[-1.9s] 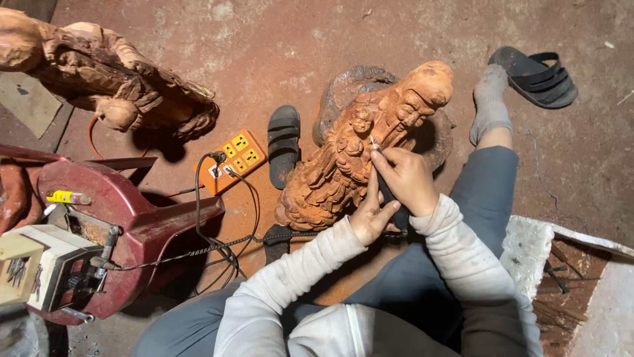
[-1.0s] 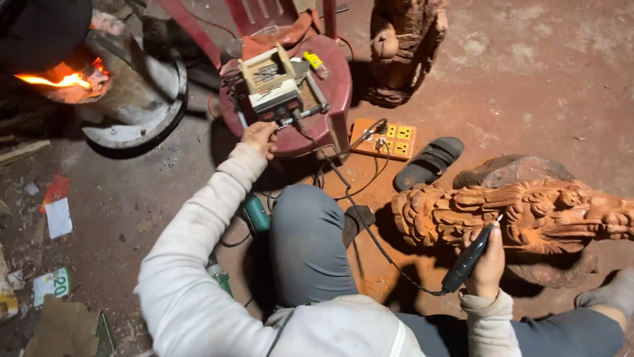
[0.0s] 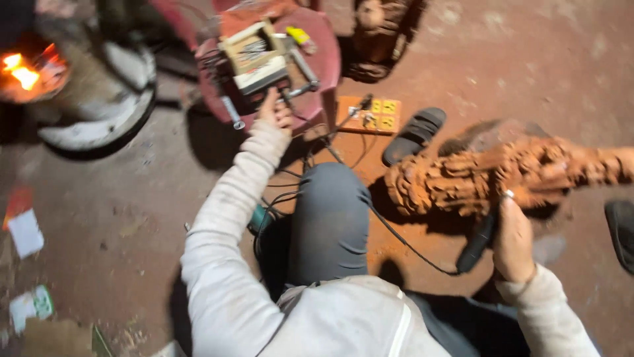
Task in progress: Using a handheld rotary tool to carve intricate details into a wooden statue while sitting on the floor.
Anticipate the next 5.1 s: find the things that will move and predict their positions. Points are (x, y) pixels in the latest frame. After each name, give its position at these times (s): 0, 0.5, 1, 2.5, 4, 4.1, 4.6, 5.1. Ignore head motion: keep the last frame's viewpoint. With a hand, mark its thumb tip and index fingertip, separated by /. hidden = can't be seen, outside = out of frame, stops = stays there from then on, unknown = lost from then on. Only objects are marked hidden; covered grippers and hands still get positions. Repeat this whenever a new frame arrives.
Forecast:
black handheld rotary tool: (482, 236) (476, 219) (476, 210) (438, 191) (406, 166) (402, 166) (404, 170) (443, 181)
small metal carving bit: (502, 182) (506, 173) (502, 164) (468, 161) (412, 138) hidden hidden hidden
left hand: (270, 89)/(275, 95) (262, 85)/(276, 87) (272, 89)/(284, 94) (413, 227)/(405, 223) (408, 143)/(412, 128) (413, 143)/(416, 138) (400, 147)/(393, 135) (408, 221)/(420, 206)
right hand: (508, 204)/(492, 212) (502, 192)/(482, 194) (500, 182)/(483, 174) (445, 206)/(449, 211) (390, 163)/(398, 172) (388, 168)/(394, 176) (392, 159)/(398, 165) (439, 173)/(452, 192)

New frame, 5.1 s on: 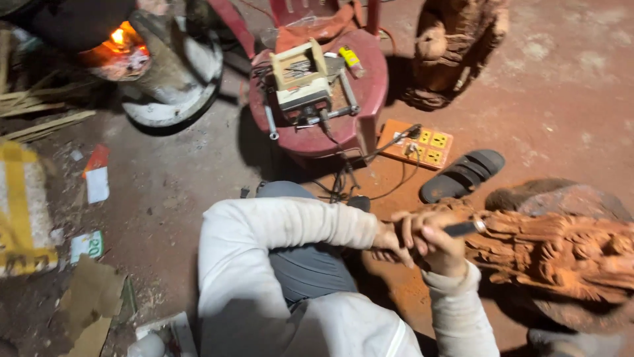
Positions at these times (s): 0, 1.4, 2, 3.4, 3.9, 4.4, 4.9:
black handheld rotary tool: (444, 233) (431, 225) (428, 226) (429, 221) (433, 232) (421, 220) (411, 224)
small metal carving bit: hidden (465, 202) (464, 201) (469, 205) (478, 213) (460, 202) (430, 192)
left hand: (405, 265)/(422, 253) (405, 263)/(388, 259) (404, 261)/(396, 249) (403, 245)/(393, 241) (395, 270)/(385, 258) (398, 243)/(391, 239) (424, 199)/(430, 189)
right hand: (426, 226)/(440, 249) (442, 229)/(431, 237) (412, 244)/(410, 249) (427, 203)/(429, 222) (447, 226)/(439, 237) (413, 205)/(423, 224) (393, 217)/(404, 227)

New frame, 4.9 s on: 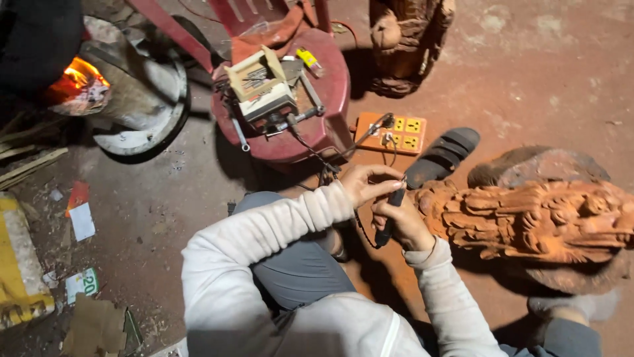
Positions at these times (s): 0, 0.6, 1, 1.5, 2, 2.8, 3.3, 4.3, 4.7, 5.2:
black handheld rotary tool: (391, 211) (361, 222) (369, 219) (364, 220) (365, 220) (368, 219) (368, 217) (388, 217) stops
left hand: (400, 185)/(405, 174) (361, 131)/(362, 131) (279, 90)/(272, 90) (269, 88)/(266, 86) (271, 89)/(266, 87) (272, 90)/(269, 88) (279, 81)/(281, 78) (404, 169)/(411, 151) (407, 175)/(415, 157) (404, 178)/(414, 162)
right hand: (373, 207)/(385, 215) (343, 217)/(352, 219) (353, 213)/(361, 217) (348, 213)/(357, 218) (348, 213)/(359, 217) (351, 211)/(360, 216) (352, 210)/(363, 215) (369, 210)/(378, 218) stops

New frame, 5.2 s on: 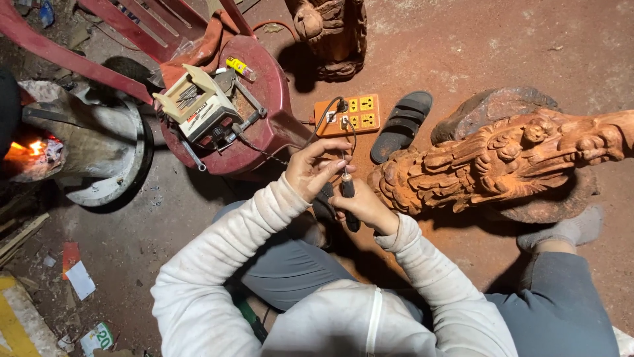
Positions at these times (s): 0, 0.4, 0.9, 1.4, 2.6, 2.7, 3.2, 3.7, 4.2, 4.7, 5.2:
black handheld rotary tool: (350, 202) (350, 204) (353, 208) (378, 187) (478, 250) (512, 257) (535, 251) (542, 247) (534, 241) (524, 243) (519, 241)
thin metal carving bit: (344, 167) (345, 168) (349, 169) (414, 155) (499, 202) (506, 206) (532, 198) (541, 192) (533, 187) (520, 190) (511, 190)
left hand: (345, 161)/(349, 142) (344, 164)/(349, 151) (346, 167)/(352, 143) (378, 218)/(374, 198) (198, 124)/(209, 121) (198, 118)/(205, 120) (201, 121)/(209, 124) (199, 116)/(203, 124) (245, 139)/(258, 143) (505, 264)/(500, 239) (518, 257)/(506, 243)
right hand: (332, 201)/(341, 207) (333, 202)/(341, 207) (333, 211)/(346, 214) (361, 179)/(371, 194) (453, 226)/(461, 237) (491, 232)/(492, 237) (537, 214)/(519, 230) (540, 211)/(527, 225) (534, 206)/(522, 223) (529, 205)/(513, 220) (533, 203)/(521, 221)

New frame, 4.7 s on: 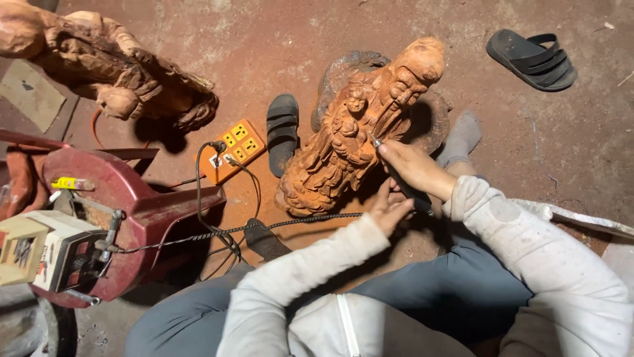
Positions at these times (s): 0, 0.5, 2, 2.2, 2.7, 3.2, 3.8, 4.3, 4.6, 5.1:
thin metal carving bit: (372, 137) (373, 137) (373, 137) (372, 134) (371, 138) (372, 143) (368, 149) stops
left hand: (410, 200)/(398, 179) (419, 186)/(407, 178) (421, 187)/(411, 180) (419, 185)/(411, 179) (419, 186)/(410, 178) (421, 192)/(412, 179) (429, 189)/(417, 170) (436, 198)/(424, 173) (437, 197)/(422, 172) (427, 188)/(419, 175)

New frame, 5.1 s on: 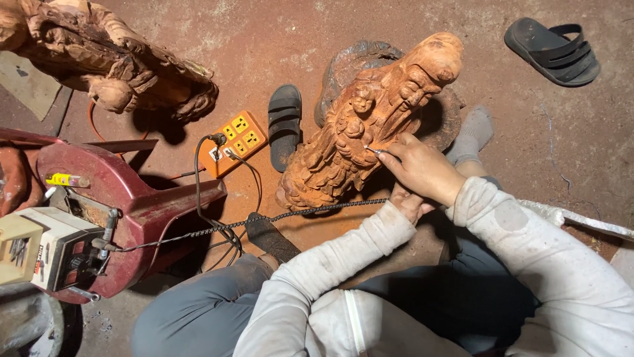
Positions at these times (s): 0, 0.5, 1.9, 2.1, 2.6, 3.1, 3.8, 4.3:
black handheld rotary tool: (410, 177) (411, 177) (410, 176) (409, 176) (409, 172) (404, 160) stops
thin metal carving bit: (369, 148) (369, 149) (370, 146) (368, 148) (370, 137) (372, 119) (366, 123) (367, 122)
left hand: (432, 187)/(424, 171) (433, 186)/(425, 172) (434, 191)/(423, 172) (433, 192)/(423, 173) (430, 184)/(422, 161) (414, 174)/(399, 145) (415, 175)/(399, 148) (413, 176)/(400, 151)
right hand: (382, 156)/(393, 163) (383, 156)/(396, 163) (385, 154)/(393, 160) (381, 156)/(392, 162) (385, 151)/(389, 154) (381, 134)/(392, 144) stops

